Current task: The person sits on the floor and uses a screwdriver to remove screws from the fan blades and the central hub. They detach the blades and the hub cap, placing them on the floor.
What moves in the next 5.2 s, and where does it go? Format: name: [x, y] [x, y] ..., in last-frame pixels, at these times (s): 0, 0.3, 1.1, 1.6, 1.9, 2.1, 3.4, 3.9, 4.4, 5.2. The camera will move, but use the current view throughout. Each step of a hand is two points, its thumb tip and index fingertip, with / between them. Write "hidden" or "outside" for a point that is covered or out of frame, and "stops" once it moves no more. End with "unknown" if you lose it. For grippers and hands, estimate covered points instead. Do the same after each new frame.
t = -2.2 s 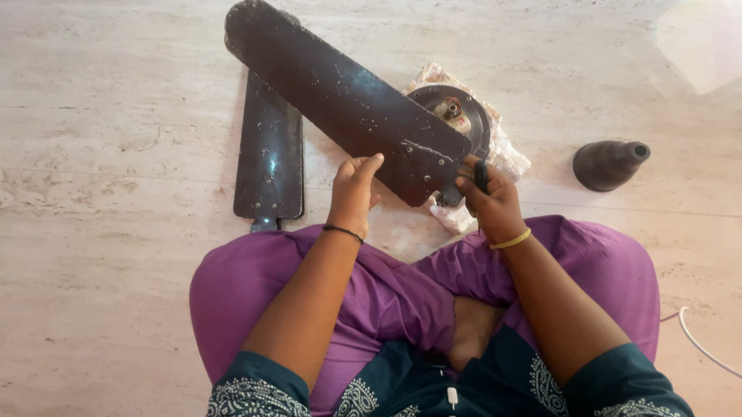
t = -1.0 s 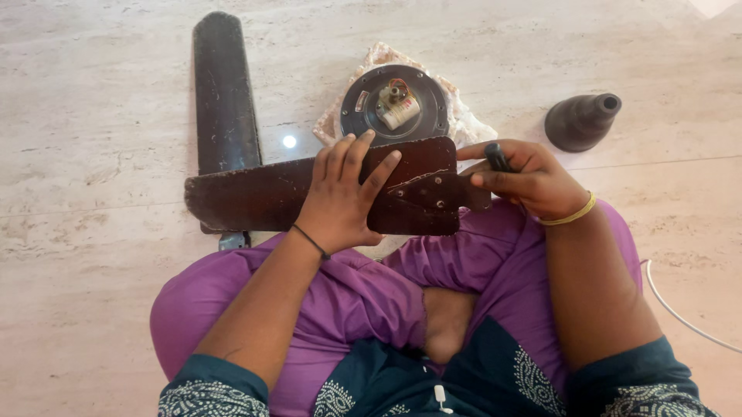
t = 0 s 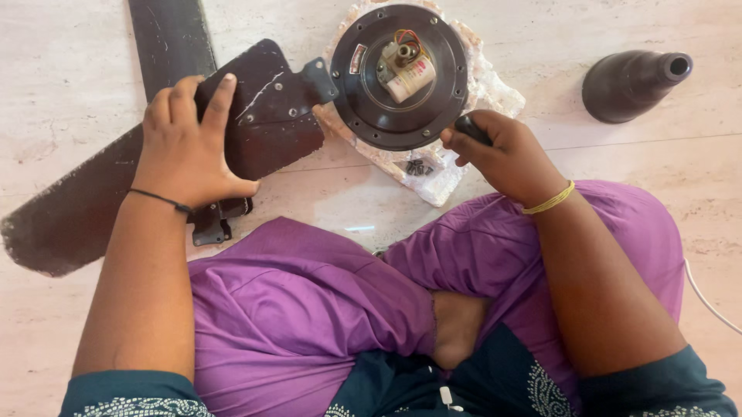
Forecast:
dark brown fan blade: [156, 168] [177, 164] [212, 209] [228, 228] [243, 227] [242, 228] [205, 204] [185, 225] [187, 231] [185, 222]
black-handled screwdriver: [472, 130] [439, 149] [432, 143] [427, 138] [423, 137] [421, 136] [398, 142] [566, 119] [525, 153] [525, 153]
left hand: [252, 187]/[227, 78] [274, 192]/[270, 92] [307, 224]/[299, 128] [320, 237]/[297, 143] [330, 241]/[298, 150] [331, 241]/[298, 152] [286, 207]/[237, 116] [278, 200]/[236, 122] [311, 166]/[256, 119] [405, 165]/[385, 168]
right hand: [445, 135]/[449, 142] [425, 161]/[434, 144] [420, 153]/[434, 137] [419, 149]/[434, 134] [414, 148]/[429, 132] [413, 147]/[429, 130] [385, 149]/[407, 136] [541, 123]/[544, 118] [516, 140]/[532, 115] [483, 133]/[504, 114]

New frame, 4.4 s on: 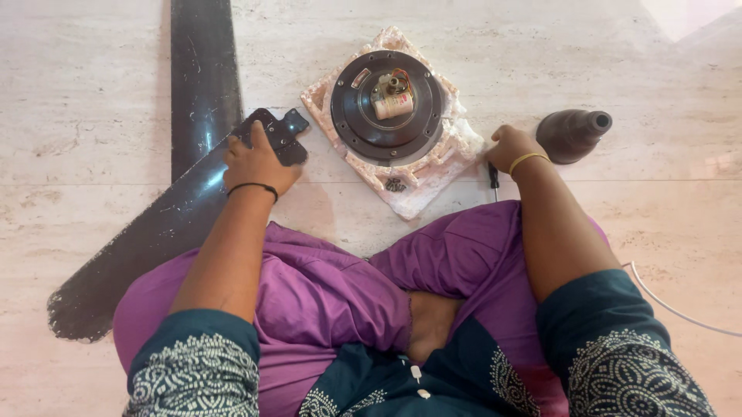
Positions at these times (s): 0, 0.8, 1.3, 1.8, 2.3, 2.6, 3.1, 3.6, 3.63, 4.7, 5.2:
round black fan motor hub: [387, 107] [388, 102] [377, 94] [355, 74] [362, 91] [358, 85] [364, 88] [355, 108] [352, 104] [331, 59] [329, 50]
white foam packing tray: [395, 124] [396, 116] [382, 110] [356, 91] [363, 109] [361, 104] [370, 109] [359, 111] stops
left hand: [300, 169]/[253, 123] [386, 173]/[368, 177] [358, 165]/[349, 166] [316, 139]/[297, 130] [308, 129]/[302, 105] [305, 123]/[301, 99] [314, 120]/[310, 101] [326, 128]/[307, 113] [326, 127]/[304, 110] [359, 124]/[287, 90] [356, 120]/[287, 91]
right hand: [483, 159]/[497, 139] [455, 150]/[474, 137] [439, 148]/[457, 136] [407, 153]/[429, 139] [423, 106]/[424, 90] [423, 105]/[416, 91] [426, 111]/[423, 91] [378, 96]/[385, 72] [370, 100]/[380, 72] [325, 66]/[341, 66] [322, 63]/[335, 69]

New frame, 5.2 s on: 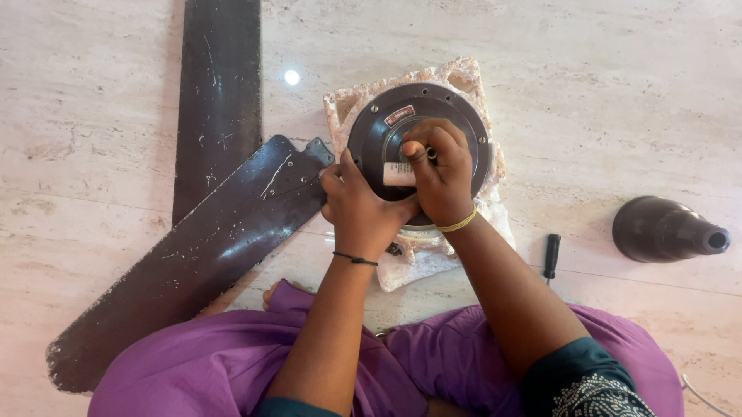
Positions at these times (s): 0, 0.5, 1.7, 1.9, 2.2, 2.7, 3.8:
round black fan motor hub: [419, 148] [425, 165] [431, 143] [430, 149] [432, 146] [436, 142] [430, 145]
white foam packing tray: [417, 174] [417, 174] [417, 174] [417, 174] [417, 174] [436, 162] [429, 166]
left hand: [421, 200]/[340, 149] [421, 216]/[345, 162] [400, 206]/[403, 203] [396, 186]/[412, 186] [395, 183]/[414, 181] [387, 180]/[413, 179] [423, 188]/[424, 182]
right hand: [399, 144]/[409, 145] [431, 150]/[434, 128] [488, 184]/[477, 176] [486, 186]/[468, 184] [494, 189]/[457, 183] [504, 183]/[457, 178] [500, 159]/[497, 151]

